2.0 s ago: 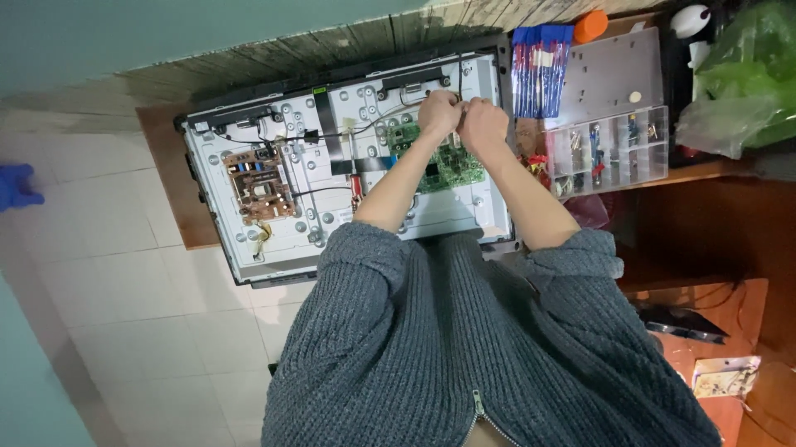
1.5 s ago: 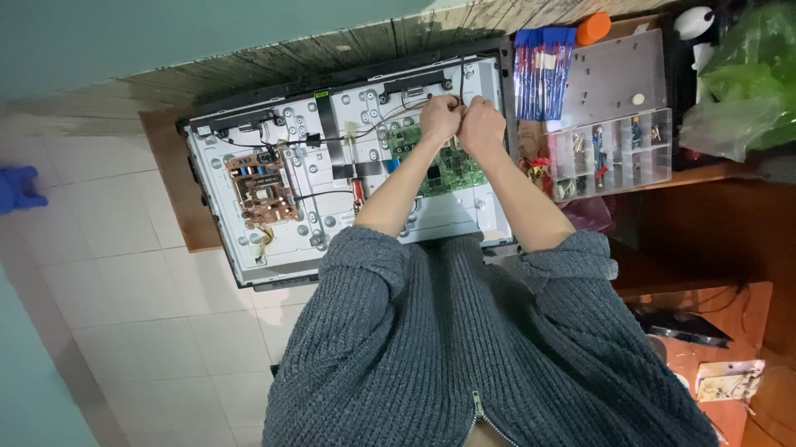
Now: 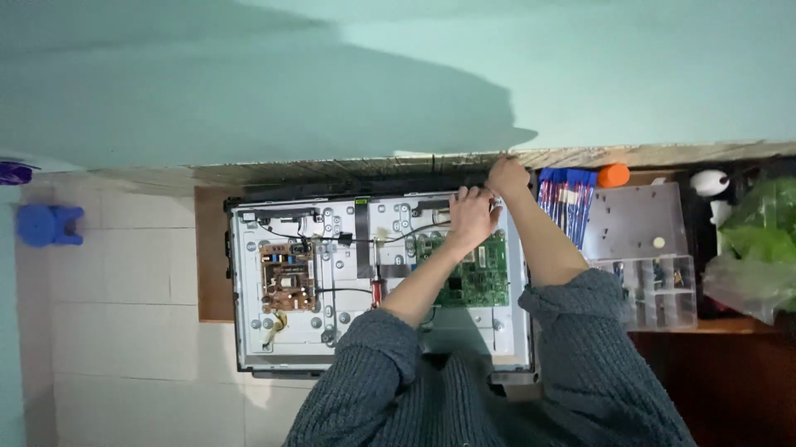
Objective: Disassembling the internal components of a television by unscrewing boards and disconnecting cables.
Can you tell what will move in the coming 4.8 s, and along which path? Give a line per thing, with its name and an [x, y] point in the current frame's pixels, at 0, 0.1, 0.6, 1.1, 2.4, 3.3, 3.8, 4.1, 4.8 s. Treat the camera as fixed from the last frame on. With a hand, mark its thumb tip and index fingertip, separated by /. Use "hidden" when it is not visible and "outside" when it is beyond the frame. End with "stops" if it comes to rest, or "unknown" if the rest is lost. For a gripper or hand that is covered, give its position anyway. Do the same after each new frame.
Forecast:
left hand: [498, 210]/[491, 203] [499, 207]/[492, 200] [497, 202]/[486, 197] [487, 194]/[483, 190] [486, 193]/[485, 188] [490, 195]/[484, 192] [491, 197]/[485, 193] [493, 196]/[488, 193] [487, 193]/[483, 184]
right hand: [498, 173]/[507, 168] [498, 176]/[502, 180] [507, 183]/[503, 186] [494, 181]/[497, 193] [491, 180]/[492, 189] [502, 187]/[506, 197] [493, 192]/[498, 197] [496, 193]/[501, 196] [496, 183]/[503, 194]

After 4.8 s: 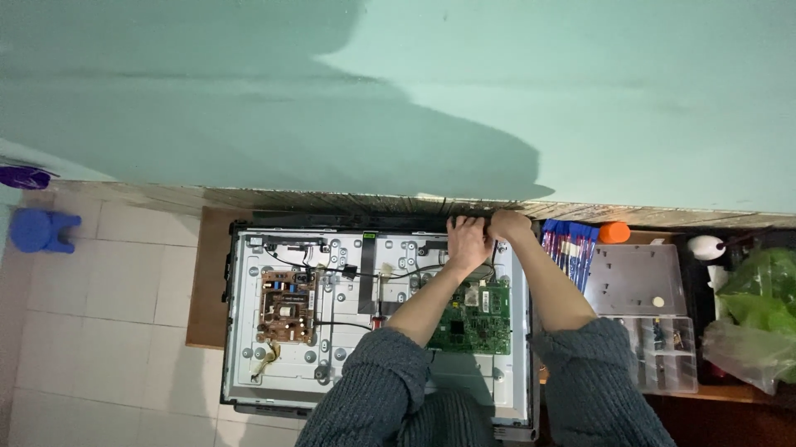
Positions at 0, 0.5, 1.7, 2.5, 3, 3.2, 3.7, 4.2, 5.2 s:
black cable harness with white connector: [493, 252] [497, 254] [498, 254] [497, 255] [498, 256] [498, 257] [501, 274] [496, 278] [495, 285]
left hand: [488, 239]/[484, 230] [494, 241]/[490, 225] [483, 237]/[476, 213] [482, 236]/[477, 213] [477, 224]/[485, 213] [478, 222]/[486, 212] [481, 286]/[486, 263] [472, 319]/[478, 295] [478, 300]/[473, 293]
right hand: [496, 231]/[502, 241] [502, 231]/[501, 240] [492, 224]/[493, 237] [496, 235]/[498, 238] [493, 232]/[495, 235] [497, 232]/[497, 237] [488, 267]/[488, 254] [489, 281]/[498, 272] [486, 295]/[488, 292]

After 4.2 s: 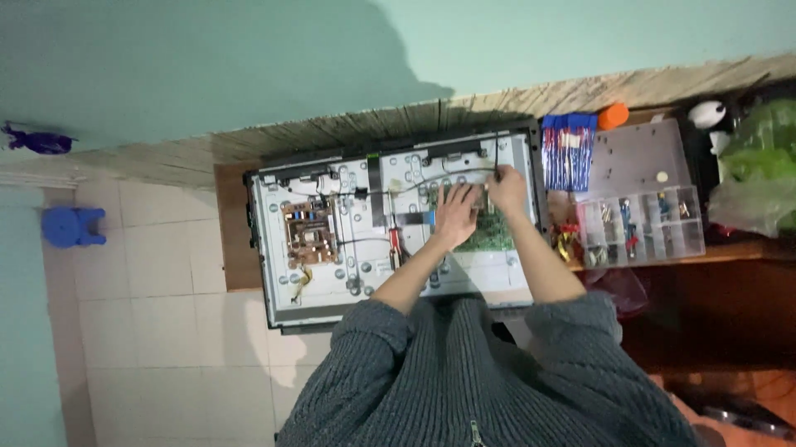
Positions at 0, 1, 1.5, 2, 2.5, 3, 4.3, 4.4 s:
left hand: [476, 208]/[480, 186] [480, 189]/[475, 185] [476, 187]/[473, 181] [490, 179]/[479, 176] [495, 176]/[492, 176] [491, 173]/[487, 180] [498, 179]/[494, 180] [492, 184]/[490, 183]
right hand: [489, 175]/[497, 166] [486, 183]/[488, 180] [500, 171]/[516, 163] [504, 174]/[512, 175] [508, 178]/[518, 181] [507, 177]/[520, 180] [502, 183]/[515, 182] [502, 185]/[517, 179]

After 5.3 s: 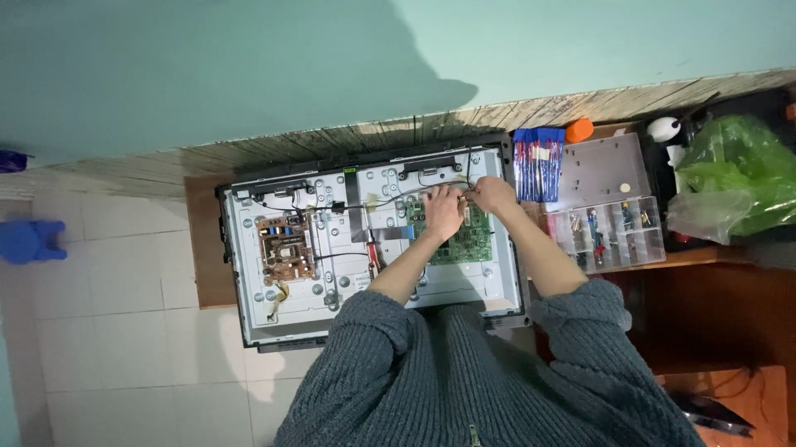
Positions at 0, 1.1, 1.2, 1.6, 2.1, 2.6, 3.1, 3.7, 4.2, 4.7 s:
left hand: [466, 200]/[459, 196] [463, 193]/[457, 190] [466, 193]/[456, 188] [464, 196]/[459, 189] [460, 196]/[455, 183] [457, 192]/[457, 188] [459, 197]/[455, 197] [458, 194]/[456, 188] [463, 202]/[453, 182] [458, 194]/[457, 190]

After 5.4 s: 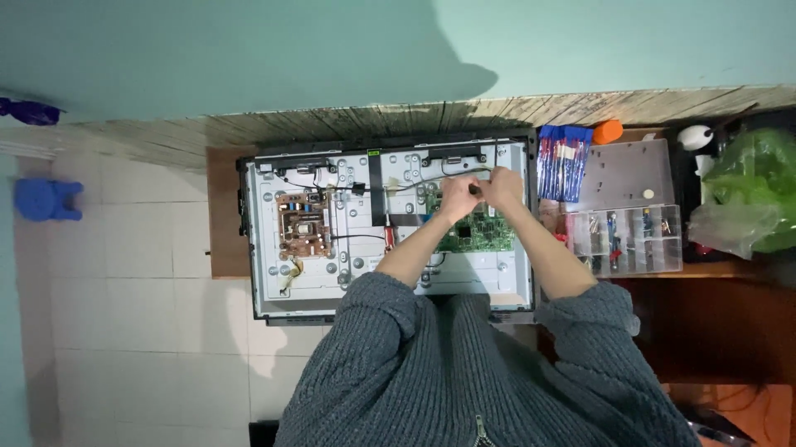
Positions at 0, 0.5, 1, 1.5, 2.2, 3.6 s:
left hand: [488, 189]/[480, 193] [489, 196]/[482, 186] [492, 183]/[489, 185] [486, 181]/[485, 179] [489, 173]/[484, 173] [496, 193]/[489, 187]

